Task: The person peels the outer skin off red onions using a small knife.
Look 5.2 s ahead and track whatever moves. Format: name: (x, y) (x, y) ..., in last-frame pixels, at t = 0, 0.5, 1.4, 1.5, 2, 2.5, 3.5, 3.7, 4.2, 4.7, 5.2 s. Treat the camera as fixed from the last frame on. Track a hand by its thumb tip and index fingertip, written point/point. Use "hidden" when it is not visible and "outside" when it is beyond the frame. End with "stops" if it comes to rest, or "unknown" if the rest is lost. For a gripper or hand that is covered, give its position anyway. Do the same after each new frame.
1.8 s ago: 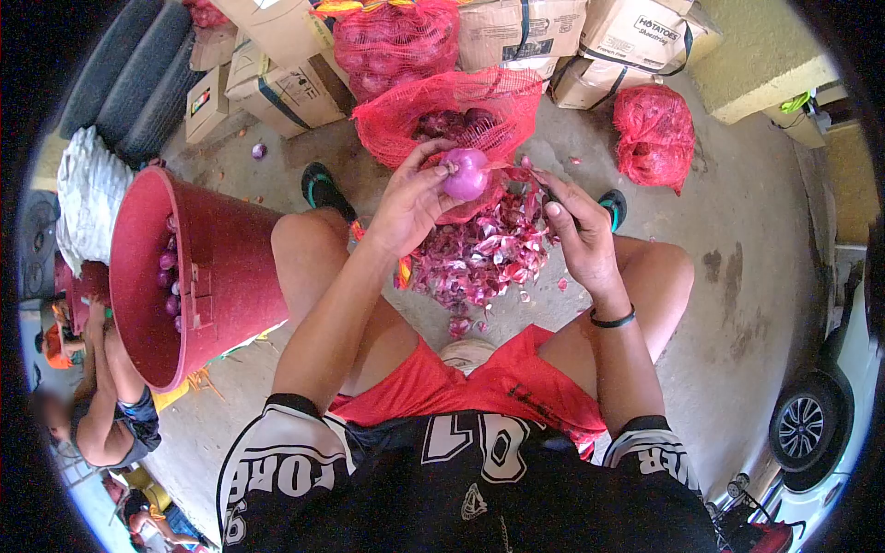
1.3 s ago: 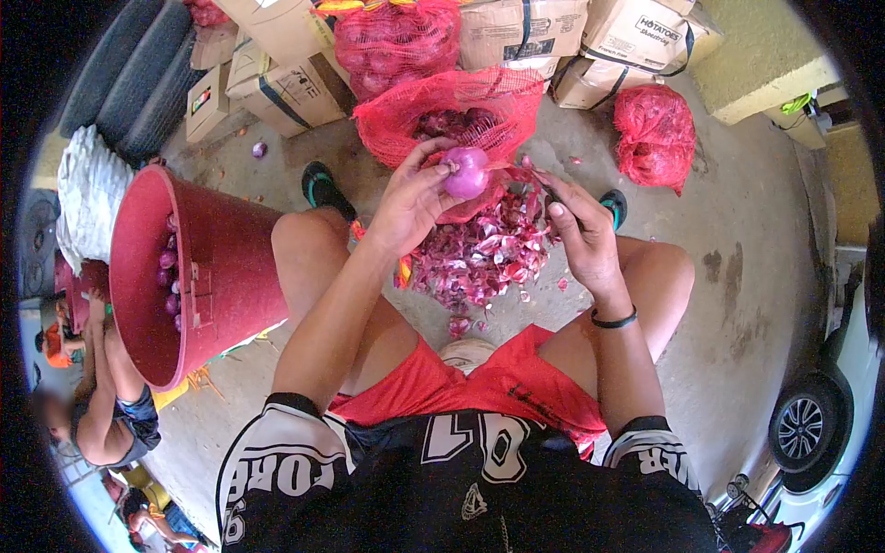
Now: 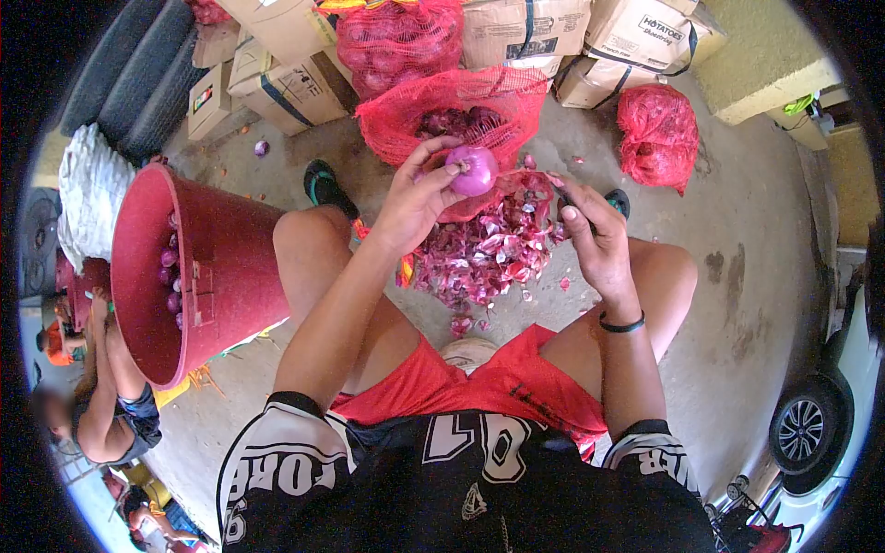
red onion: (472, 170) (473, 171) (474, 171) (474, 171) (473, 173) (474, 174) (481, 181) (482, 179) (481, 184) (484, 186) (494, 200)
small green-handled knife: (564, 202) (564, 203) (566, 203) (566, 203) (596, 194) (551, 223) (538, 200) (520, 205) (524, 211) (545, 199) (531, 215)
left hand: (452, 168)/(457, 142) (454, 169)/(459, 143) (457, 169)/(462, 143) (457, 169)/(462, 144) (457, 171)/(461, 145) (453, 168)/(463, 146) (472, 190)/(468, 154) (472, 192)/(469, 152) (478, 192)/(475, 152) (481, 199)/(472, 153) (507, 220)/(489, 171)
right hand: (563, 209)/(556, 179) (565, 209)/(556, 180) (568, 210)/(558, 178) (568, 210)/(558, 178) (590, 203)/(586, 174) (546, 233)/(551, 204) (534, 216)/(538, 176) (518, 219)/(522, 176) (523, 227)/(522, 179) (538, 215)/(539, 178) (526, 228)/(526, 184)

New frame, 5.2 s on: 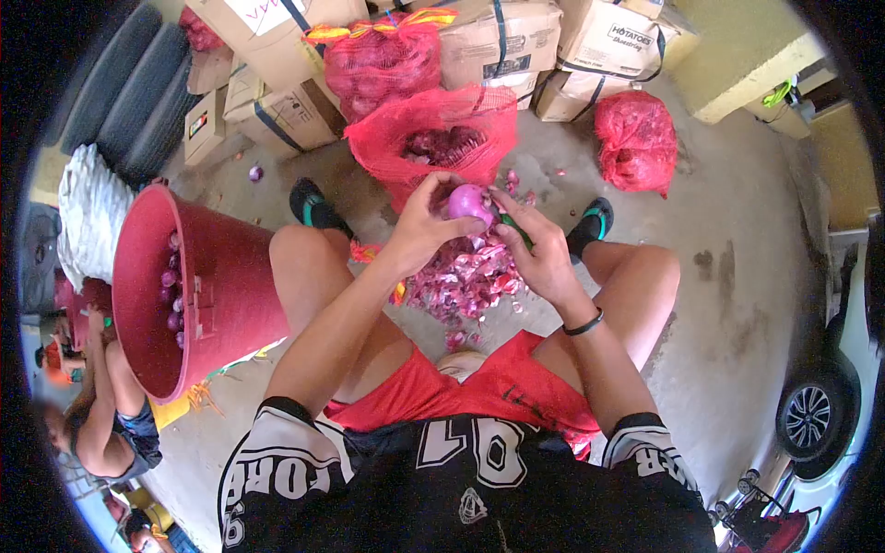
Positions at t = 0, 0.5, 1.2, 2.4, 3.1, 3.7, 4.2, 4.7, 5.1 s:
red onion: (470, 207) (422, 210) hidden hidden hidden hidden hidden hidden hidden
red onion: hidden hidden hidden (418, 202) (440, 230) (454, 239) (451, 220) (456, 240) (460, 249)
small green-handled knife: (505, 218) (530, 219) (508, 235) (489, 237) (473, 242) (488, 241) (494, 251) (510, 242) (518, 240)
left hand: (483, 225)/(465, 182) (432, 229)/(417, 185) (442, 148)/(446, 139) (422, 222)/(404, 175) (444, 251)/(436, 205) (451, 241)/(452, 216) (443, 225)/(447, 196) (454, 262)/(458, 213) (452, 274)/(458, 221)
right hand: (501, 231)/(498, 190) (532, 231)/(533, 194) (503, 245)/(510, 237) (490, 250)/(487, 215) (469, 257)/(472, 213) (485, 254)/(482, 221) (503, 245)/(482, 224) (521, 237)/(497, 218) (528, 230)/(505, 211)

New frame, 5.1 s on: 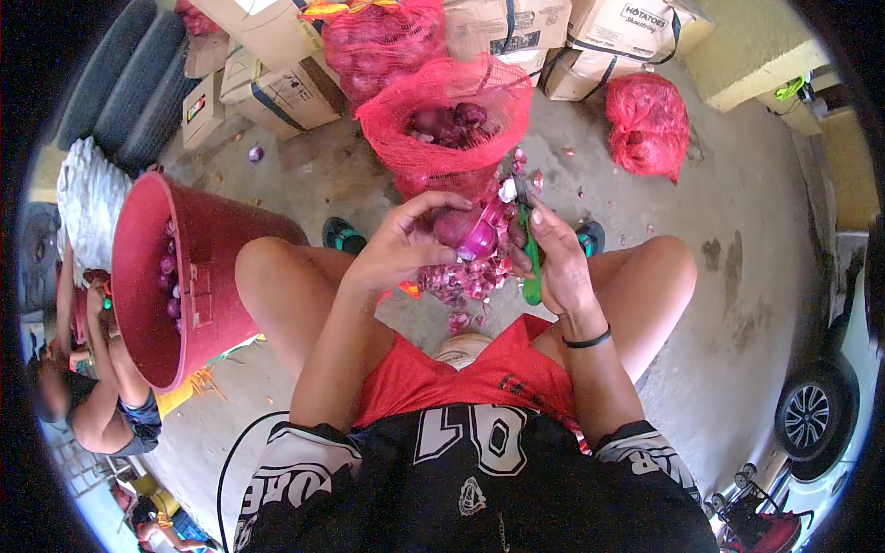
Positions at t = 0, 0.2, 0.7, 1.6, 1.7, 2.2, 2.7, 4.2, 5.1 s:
red onion: (465, 232) (465, 238) (454, 198) (462, 196) (465, 196) (467, 195) (452, 198) (453, 203) (463, 201)
small green-handled knife: (527, 224) (533, 222) (514, 212) (501, 210) (506, 210) (517, 218) (535, 231) (588, 193) (496, 227)
left hand: (455, 260)/(463, 203) (451, 264)/(463, 204) (451, 221)/(438, 179) (466, 216)/(444, 174) (464, 219)/(444, 173) (459, 216)/(451, 169) (447, 205)/(442, 166) (441, 210)/(445, 164) (466, 219)/(457, 179)
right hand: (538, 213)/(514, 192) (542, 206)/(519, 190) (512, 224)/(516, 197) (500, 222)/(499, 187) (503, 220)/(499, 190) (515, 223)/(506, 190) (539, 213)/(527, 180) (582, 194)/(586, 168) (492, 237)/(506, 182)

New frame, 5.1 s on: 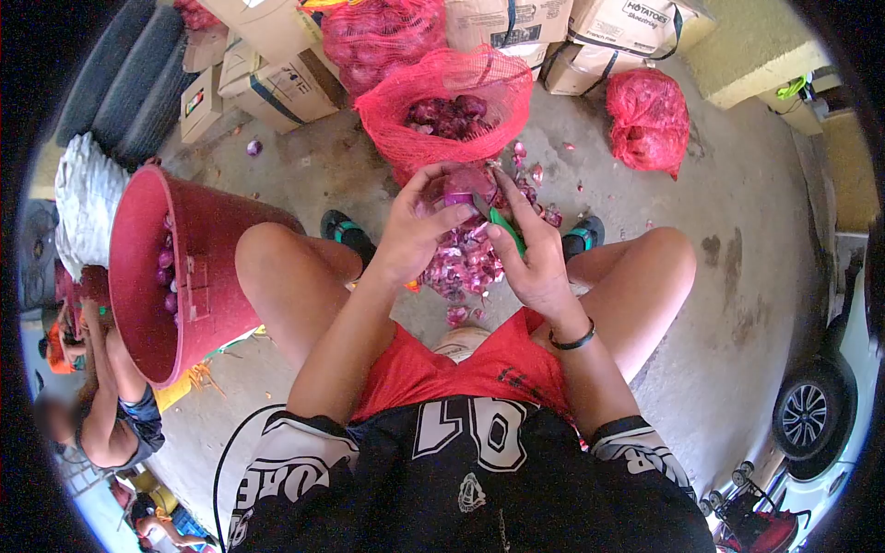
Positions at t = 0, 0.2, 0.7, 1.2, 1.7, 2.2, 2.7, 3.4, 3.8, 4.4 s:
red onion: (463, 192) (466, 200) (459, 213) (458, 204) (461, 209) (471, 224) (448, 192) (454, 200) (466, 212) (464, 207)
small green-handled knife: (496, 218) (502, 224) (528, 199) (497, 233) (499, 222) (543, 200) (589, 212) (492, 221) (522, 211) (548, 230)
left hand: (466, 210)/(457, 170) (461, 209)/(459, 171) (459, 226)/(461, 179) (455, 209)/(456, 176) (459, 216)/(464, 180) (471, 252)/(470, 176) (432, 205)/(438, 159) (444, 203)/(449, 169) (458, 234)/(463, 172) (458, 229)/(456, 169)
right hand: (492, 228)/(507, 173) (495, 236)/(507, 181) (524, 207)/(530, 171) (496, 247)/(497, 194) (502, 235)/(494, 195) (541, 202)/(536, 175) (596, 186)/(596, 160) (492, 236)/(490, 192) (520, 220)/(513, 189) (551, 200)/(545, 169)

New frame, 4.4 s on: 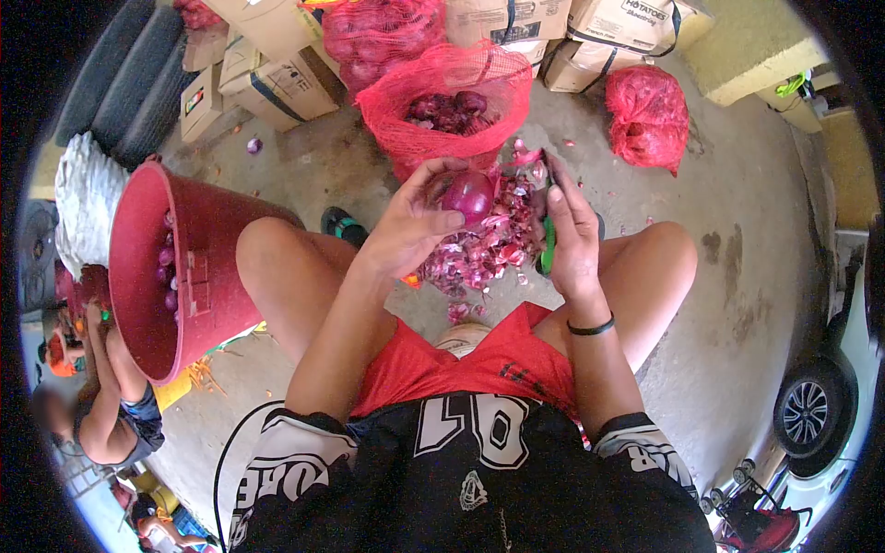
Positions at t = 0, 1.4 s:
small green-handled knife: (549, 221) (530, 216)
right hand: (552, 192)/(546, 161) (529, 214)/(524, 169)

